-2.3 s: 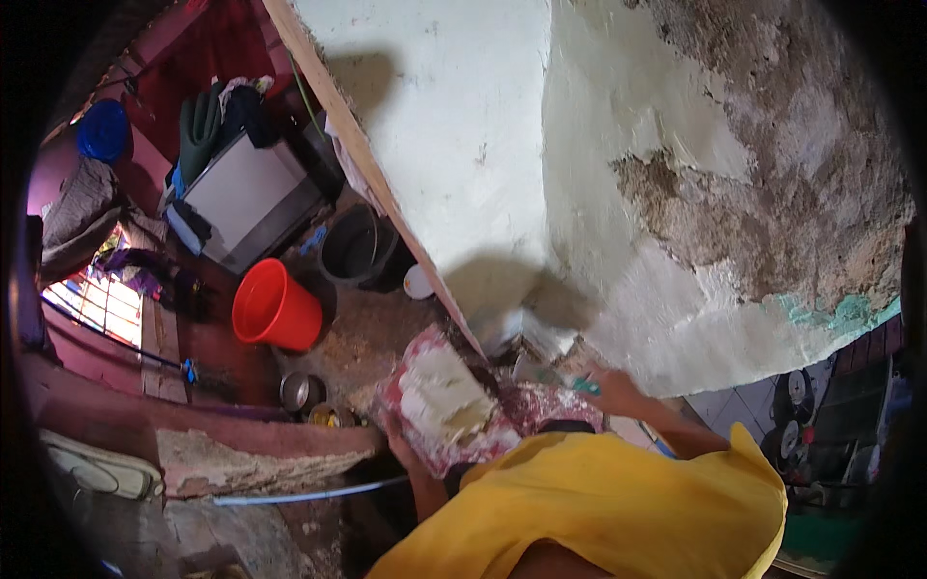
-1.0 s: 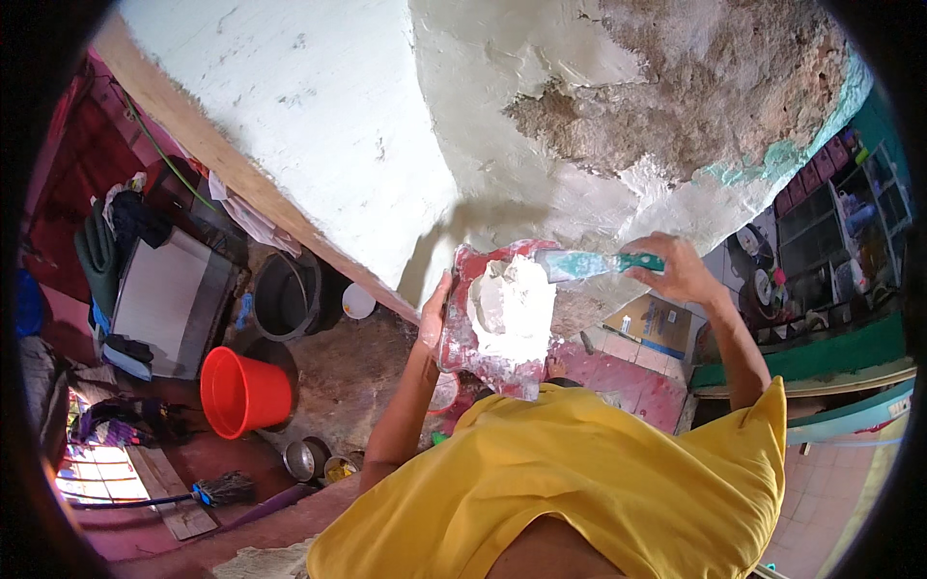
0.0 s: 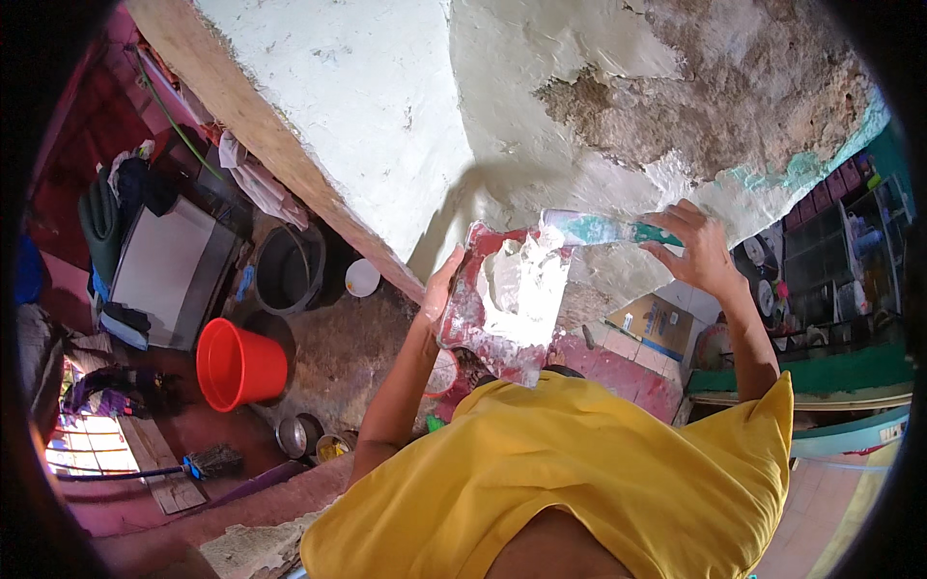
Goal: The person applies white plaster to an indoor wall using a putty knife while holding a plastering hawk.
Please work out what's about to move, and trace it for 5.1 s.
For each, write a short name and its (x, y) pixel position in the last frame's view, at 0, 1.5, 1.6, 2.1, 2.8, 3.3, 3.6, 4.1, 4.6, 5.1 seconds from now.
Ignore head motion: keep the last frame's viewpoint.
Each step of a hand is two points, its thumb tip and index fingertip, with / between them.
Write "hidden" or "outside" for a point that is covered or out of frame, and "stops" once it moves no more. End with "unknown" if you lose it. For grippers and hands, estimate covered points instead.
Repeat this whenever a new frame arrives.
red plastering hawk with white plaster: (505, 301) (521, 239) (521, 233) (521, 230) (518, 230) (517, 236) (515, 236) stops
putty knife with teal handle: (608, 230) (599, 141) (595, 133) (606, 115) (648, 142) (596, 111) (651, 144) (592, 109) (591, 128) (661, 163)
left hand: (459, 247)/(486, 245) (463, 203)/(505, 193) (461, 201)/(502, 190) (456, 201)/(497, 187) (454, 200)/(493, 185) (455, 204)/(499, 194) (453, 205)/(495, 192) stops
right hand: (649, 246)/(647, 219) (640, 162)/(646, 170) (633, 152)/(639, 156) (643, 133)/(655, 139) (683, 169)/(694, 176) (629, 130)/(647, 139) (678, 172)/(687, 177) (627, 133)/(641, 141) (623, 154)/(637, 156) (689, 186)/(701, 185)

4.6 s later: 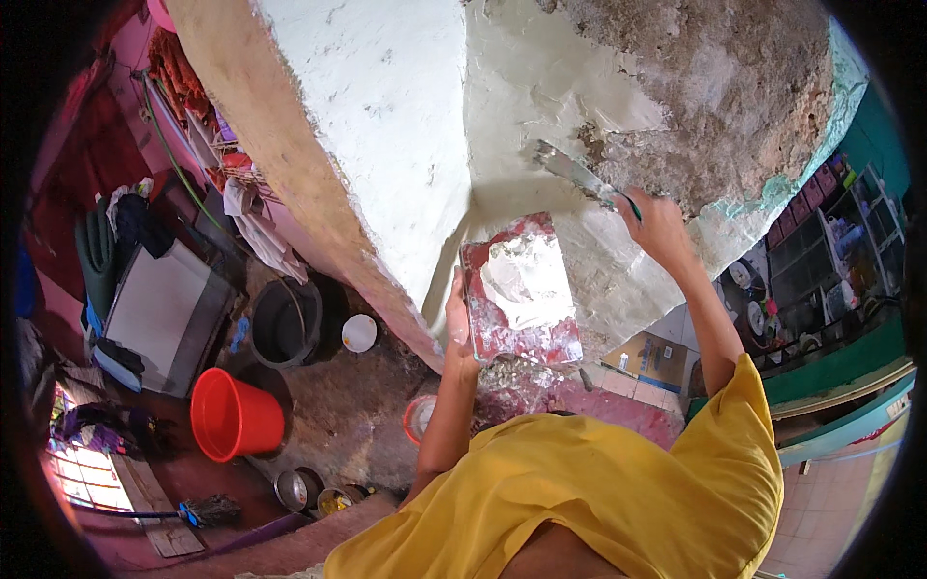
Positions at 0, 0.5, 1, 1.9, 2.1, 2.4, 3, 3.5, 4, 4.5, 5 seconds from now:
putty knife with teal handle: (587, 179) (651, 205) (639, 200) (618, 191) (581, 153) (635, 178) (605, 178) (574, 163) (571, 165) (562, 152) (642, 212)
right hand: (617, 201)/(629, 201) (677, 223)/(687, 221) (665, 215)/(677, 218) (650, 210)/(665, 211) (612, 172)/(626, 170) (662, 202)/(674, 202) (639, 198)/(651, 199) (607, 180)/(619, 182) (603, 181)/(617, 178) (596, 171)/(611, 170) (666, 231)/(675, 228)

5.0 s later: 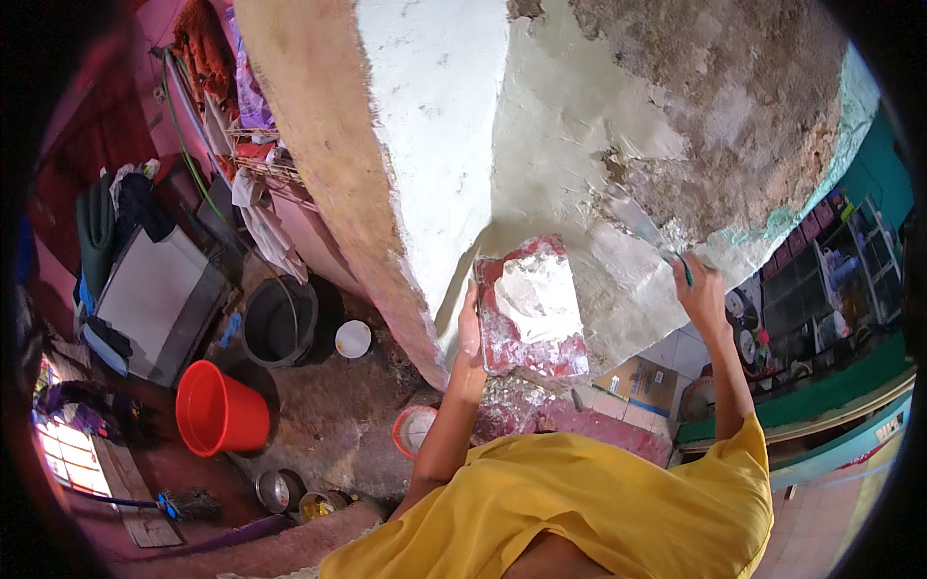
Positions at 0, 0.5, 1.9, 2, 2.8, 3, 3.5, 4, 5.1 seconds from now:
red plastering hawk with white plaster: (530, 308) (529, 316) (515, 353) (516, 352) (528, 348) (535, 332) (562, 279) stops
putty knife with teal handle: (650, 236) (654, 266) (617, 304) (620, 302) (608, 317) (615, 303) (649, 226) (655, 188) (684, 188)
left hand: (474, 279)/(514, 266) (480, 285)/(514, 278) (476, 298)/(502, 298) (478, 302)/(502, 301) (489, 300)/(518, 296) (490, 289)/(521, 284) (492, 247)/(536, 229) (494, 249)/(541, 233) (491, 256)/(538, 239)
right hand: (672, 255)/(680, 253) (687, 290)/(685, 280) (657, 315)/(652, 294) (662, 311)/(658, 290) (646, 327)/(640, 309) (657, 314)/(650, 298) (689, 248)/(684, 245) (688, 204)/(688, 196) (720, 214)/(728, 207)

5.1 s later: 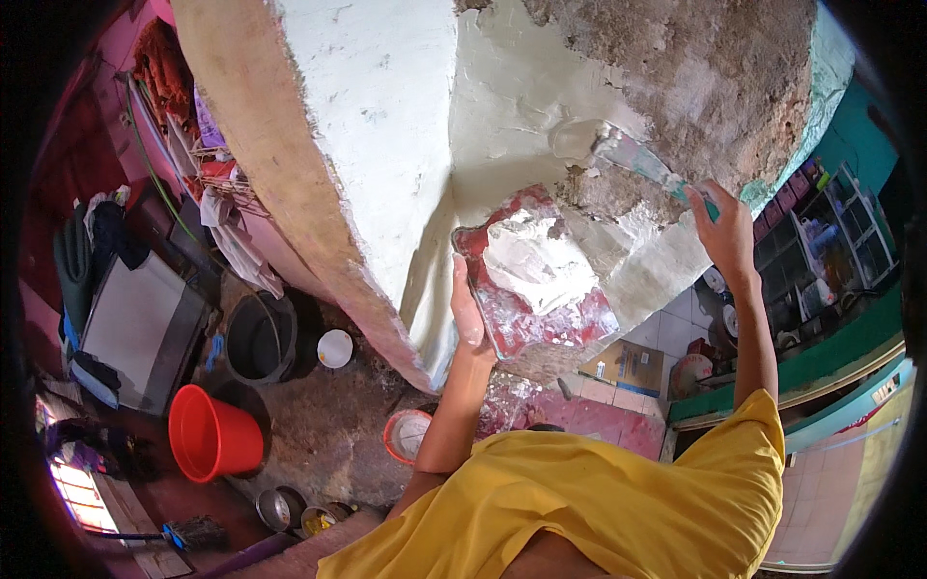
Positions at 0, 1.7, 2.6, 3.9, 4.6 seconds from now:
red plastering hawk with white plaster: (533, 275) (526, 278) (525, 303) (521, 338) (525, 327)
putty knife with teal handle: (652, 168) (668, 124) (598, 262) (573, 147) (643, 51)
left hand: (458, 254)/(505, 233) (454, 261)/(499, 238) (450, 273)/(490, 255) (456, 311)/(489, 294) (458, 304)/(487, 289)
right hand: (691, 192)/(698, 184) (703, 148)/(707, 132) (636, 254)/(636, 269) (622, 127)/(596, 112) (685, 58)/(669, 30)

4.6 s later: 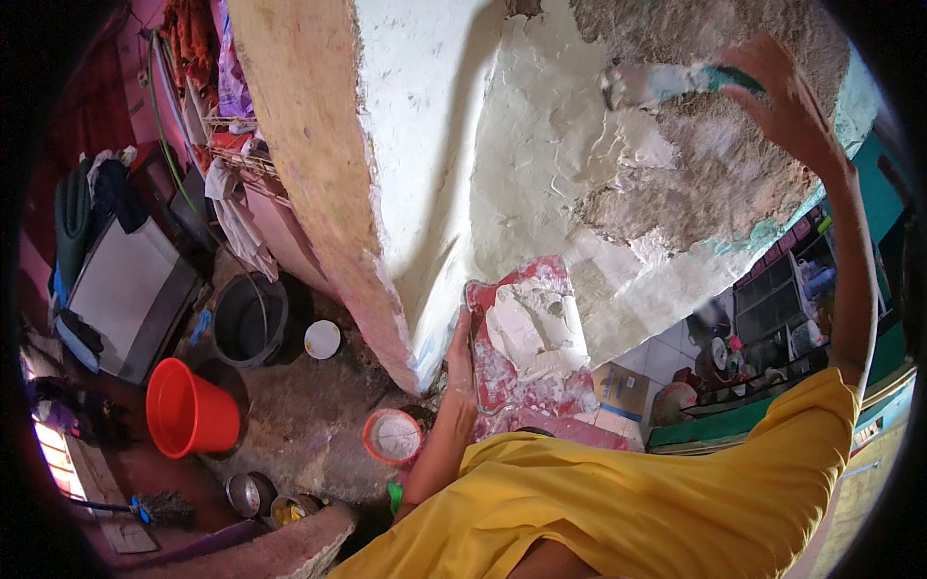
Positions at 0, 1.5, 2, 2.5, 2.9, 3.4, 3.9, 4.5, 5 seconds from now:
putty knife with teal handle: (681, 81) (712, 193) (678, 175) (620, 192) (599, 198) (605, 232) (606, 217) (609, 212) (609, 155)
left hand: (464, 309)/(493, 296) (476, 303)/(508, 294) (475, 296)/(509, 285) (465, 299)/(503, 285) (459, 311)/(500, 302) stops
right hand: (720, 94)/(709, 65) (750, 225)/(749, 202) (720, 206)/(716, 181) (657, 239)/(654, 211) (614, 247)/(620, 226) (613, 270)/(617, 253) (626, 265)/(629, 245) (654, 245)/(643, 218) (659, 140)/(635, 128)

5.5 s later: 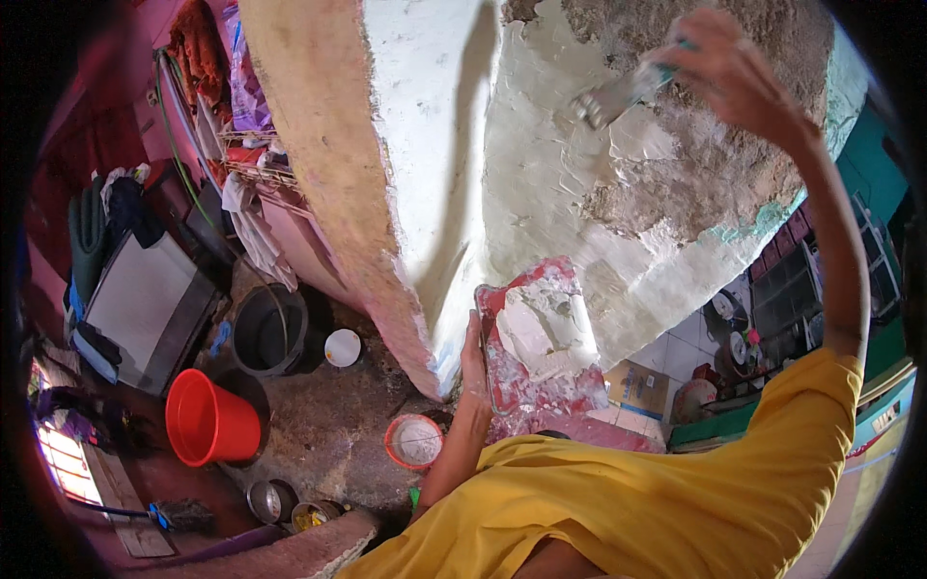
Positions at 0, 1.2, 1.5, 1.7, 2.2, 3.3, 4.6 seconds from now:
putty knife with teal handle: (630, 90) (631, 60) (594, 157) (639, 106) (616, 106) (655, 149) (674, 211)
right hand: (683, 71)/(659, 57) (679, 60)/(656, 41) (636, 136)/(619, 125) (683, 88)/(664, 72) (668, 99)/(646, 83) (701, 172)/(686, 143) (707, 253)/(709, 230)

